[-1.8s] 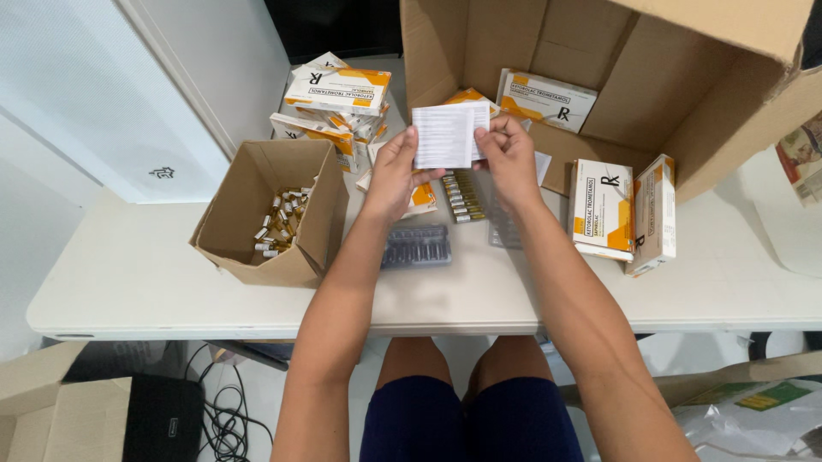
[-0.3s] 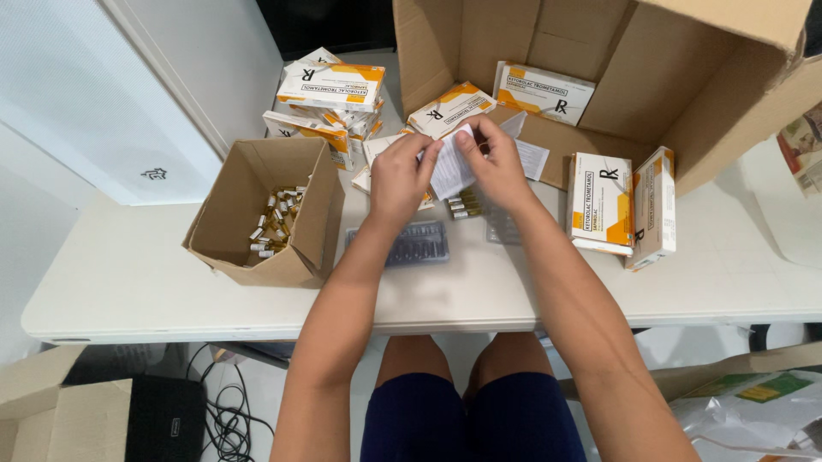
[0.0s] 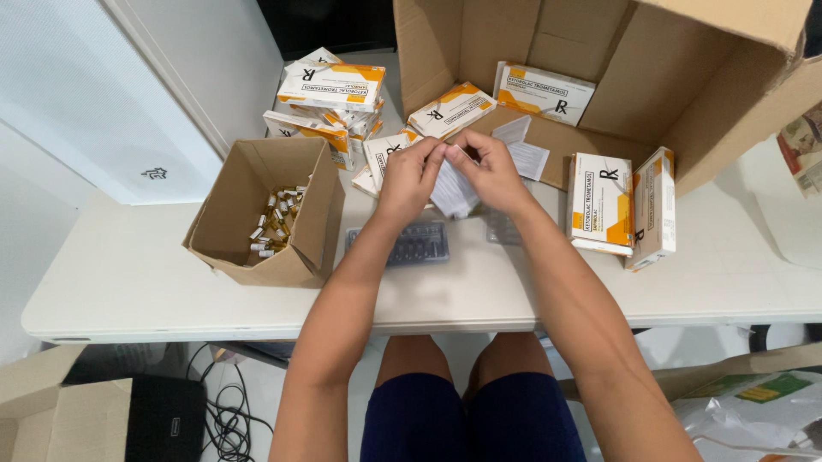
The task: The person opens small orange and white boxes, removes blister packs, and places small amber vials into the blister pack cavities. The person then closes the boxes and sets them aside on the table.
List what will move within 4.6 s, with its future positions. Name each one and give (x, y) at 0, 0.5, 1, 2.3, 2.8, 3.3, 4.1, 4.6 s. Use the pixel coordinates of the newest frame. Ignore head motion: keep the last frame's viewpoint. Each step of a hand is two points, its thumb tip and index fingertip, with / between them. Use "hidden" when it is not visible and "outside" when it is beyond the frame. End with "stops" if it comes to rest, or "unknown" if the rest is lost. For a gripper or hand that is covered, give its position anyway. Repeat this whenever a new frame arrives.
folded white paper leaflet: (453, 189) (486, 148) (449, 171) (470, 169) (482, 139) (477, 143) (473, 147) (475, 156)
blister tray filled with amber vials: (460, 194) (460, 194) (450, 199) (477, 186) (475, 149) (474, 152) (468, 165) (457, 154)
small orange and white medicine box: (390, 164) (390, 164) (390, 167) (432, 147) (397, 183) (406, 191) stops
left hand: (445, 145)/(445, 147) (408, 133)/(401, 142) (443, 187)/(414, 156) (452, 167)/(428, 100) (452, 188)/(456, 175) (452, 199)/(462, 180) (452, 191)/(459, 182) (454, 189)/(463, 178)
right hand: (451, 146)/(451, 154) (512, 117)/(512, 117) (443, 178)/(460, 160) (471, 196)/(473, 163) (480, 162)/(474, 134) (470, 160)/(468, 137) (465, 160)/(458, 137) (485, 178)/(474, 145)

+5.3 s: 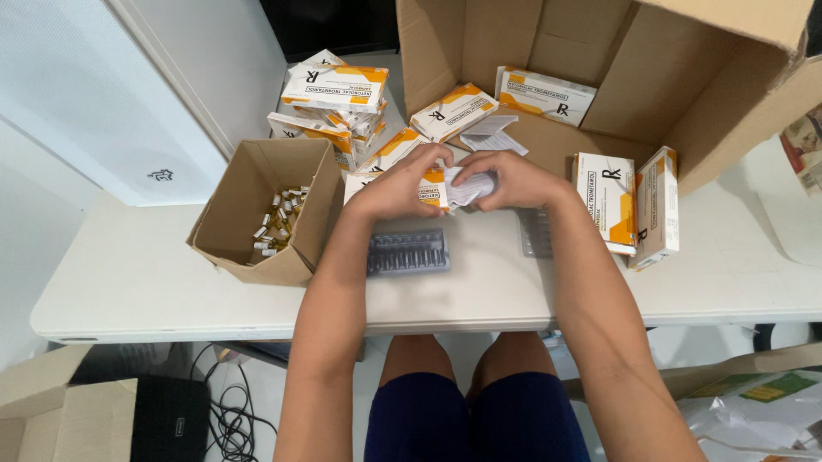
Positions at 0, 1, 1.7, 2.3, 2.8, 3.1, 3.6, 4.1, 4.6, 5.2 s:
folded white paper leaflet: (470, 187) (463, 186) (459, 154) hidden hidden hidden hidden hidden hidden hidden
small orange and white medicine box: (399, 191) (399, 190) (408, 176) (420, 165) (446, 155) (439, 161) (443, 164) (447, 162) (448, 158) (452, 134)
left hand: (439, 216)/(449, 167) (444, 216)/(446, 163) (451, 197)/(441, 142) (455, 172)/(435, 119) (471, 167)/(433, 109) (457, 161)/(431, 116) (470, 174)/(437, 114) (473, 178)/(437, 125) (477, 178)/(434, 132) (469, 162)/(423, 114)
right hand: (479, 210)/(454, 186) (459, 211)/(452, 172) (462, 154)/(472, 134) (456, 160)/(445, 140) (467, 130)/(467, 117) (461, 142)/(455, 123) (468, 151)/(461, 132) (475, 152)/(468, 129) (472, 149)/(463, 134) (485, 121)/(491, 120)

